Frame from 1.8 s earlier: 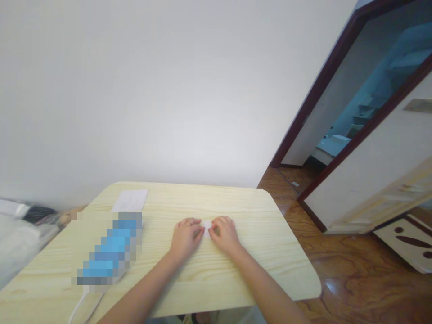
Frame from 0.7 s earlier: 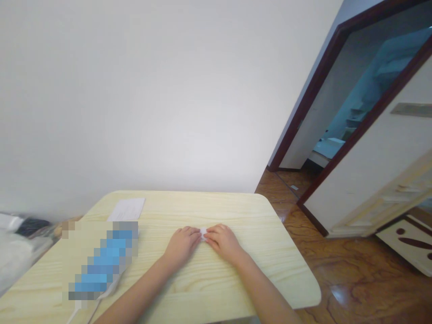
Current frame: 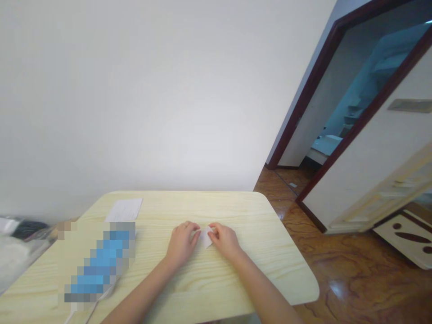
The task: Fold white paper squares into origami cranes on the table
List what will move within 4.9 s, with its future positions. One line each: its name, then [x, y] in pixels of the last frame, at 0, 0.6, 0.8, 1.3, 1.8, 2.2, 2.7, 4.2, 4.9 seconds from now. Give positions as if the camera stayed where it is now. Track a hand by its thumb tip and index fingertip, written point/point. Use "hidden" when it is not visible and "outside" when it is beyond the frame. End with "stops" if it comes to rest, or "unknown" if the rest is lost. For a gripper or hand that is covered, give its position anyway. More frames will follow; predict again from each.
left hand: [199, 232]/[200, 231] [207, 252]/[209, 240] [207, 254]/[209, 240] [208, 255]/[210, 238] [208, 254]/[209, 235] [209, 252]/[211, 237] [208, 253]/[211, 236] [206, 237]/[208, 241] [206, 243]/[210, 242]
right hand: [211, 233]/[209, 227] [214, 232]/[212, 232] [214, 234]/[212, 235] [214, 239]/[210, 240] [215, 240]/[209, 241] [222, 238]/[213, 239] [225, 245]/[213, 231] [213, 240]/[213, 239] [213, 234]/[215, 235]

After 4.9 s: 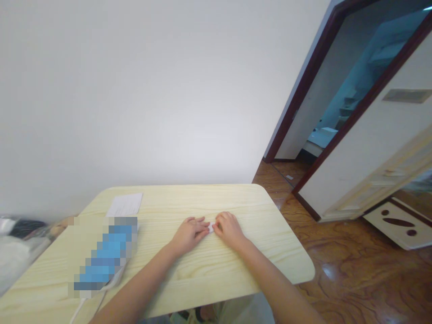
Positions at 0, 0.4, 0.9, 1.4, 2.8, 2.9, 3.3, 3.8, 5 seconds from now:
left hand: [208, 233]/[212, 233] [208, 233]/[212, 233] [209, 232]/[213, 230] [204, 237]/[213, 228] [198, 247]/[213, 233] [198, 249]/[212, 236] [206, 251]/[212, 234] [205, 252]/[214, 237] [208, 227]/[210, 216]
right hand: [215, 225]/[217, 226] [215, 225]/[217, 226] [215, 226]/[217, 226] [215, 226]/[217, 226] [212, 226]/[216, 220] [213, 226]/[215, 221] [213, 226]/[214, 221] [220, 221]/[221, 216] [215, 224]/[214, 224]

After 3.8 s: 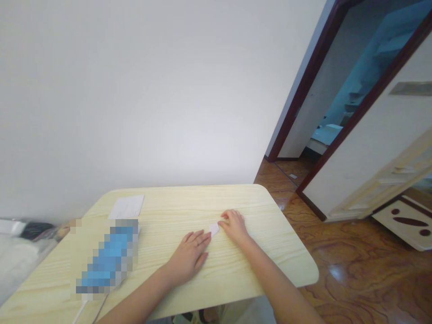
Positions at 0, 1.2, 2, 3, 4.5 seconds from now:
folded white paper square: [213, 229] [208, 224] [195, 216] [195, 222] [199, 215]
left hand: [205, 255]/[214, 239] [208, 229]/[210, 218] [191, 214]/[193, 207] [190, 213]/[190, 210] [194, 218]/[197, 217]
right hand: [220, 222]/[221, 217] [215, 226]/[214, 226] [197, 217]/[199, 219] [197, 218]/[198, 223] [201, 216]/[204, 211]

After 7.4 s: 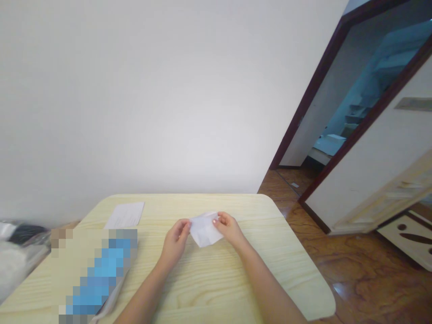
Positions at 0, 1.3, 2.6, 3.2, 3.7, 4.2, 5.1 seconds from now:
folded white paper square: [205, 229] [203, 223] [207, 238] [207, 250] [205, 248] [206, 248] [206, 243]
left hand: [190, 224]/[192, 226] [187, 237]/[199, 225] [200, 232]/[203, 231] [203, 236]/[207, 236] stops
right hand: [213, 220]/[213, 219] [206, 226]/[207, 227] [212, 224]/[209, 215] [206, 231]/[207, 231] [205, 233]/[205, 229] [206, 231]/[205, 232] [214, 219]/[207, 224]

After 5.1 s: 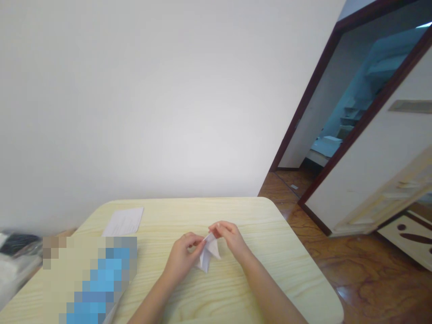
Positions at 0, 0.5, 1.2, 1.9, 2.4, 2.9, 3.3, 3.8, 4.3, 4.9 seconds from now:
folded white paper square: [209, 250] [215, 249] [216, 250] [209, 249] [210, 250] [207, 250] [204, 253] [204, 252] [192, 246] [202, 243]
left hand: [205, 242]/[207, 243] [206, 245]/[210, 242] [204, 243]/[207, 243] [204, 244]/[207, 238] [203, 241]/[205, 241] [203, 242]/[203, 244] [204, 241]/[205, 243] [203, 242]/[205, 243] [189, 230]/[190, 234] [197, 235]/[199, 234]
right hand: [216, 225]/[209, 230] [215, 225]/[216, 228] [214, 229]/[213, 233] [216, 229]/[214, 230] [211, 236]/[209, 237] [211, 237]/[209, 235] [211, 238]/[209, 238] [211, 240]/[209, 241] [217, 228]/[215, 232] [211, 230]/[211, 232]

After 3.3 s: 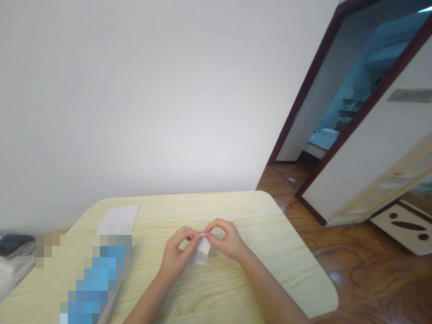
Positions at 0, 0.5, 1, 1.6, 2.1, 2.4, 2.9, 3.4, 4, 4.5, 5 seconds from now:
folded white paper square: [201, 249] [201, 248] [189, 242] [199, 239] [195, 232] [200, 225] [202, 226] [207, 251] [208, 255] [204, 256] [203, 257]
left hand: [200, 237]/[202, 239] [199, 238]/[202, 238] [185, 226]/[187, 230] [194, 231]/[196, 230] [190, 226]/[190, 223] [196, 232]/[197, 228] [197, 232]/[199, 229] [201, 236]/[203, 236] stops
right hand: [208, 234]/[206, 234] [207, 236]/[206, 237] [214, 223]/[212, 227] [208, 225]/[207, 228] [198, 234]/[195, 235] [202, 228]/[198, 229] [201, 230]/[197, 234] [208, 229]/[203, 226] [208, 230]/[206, 232] stops

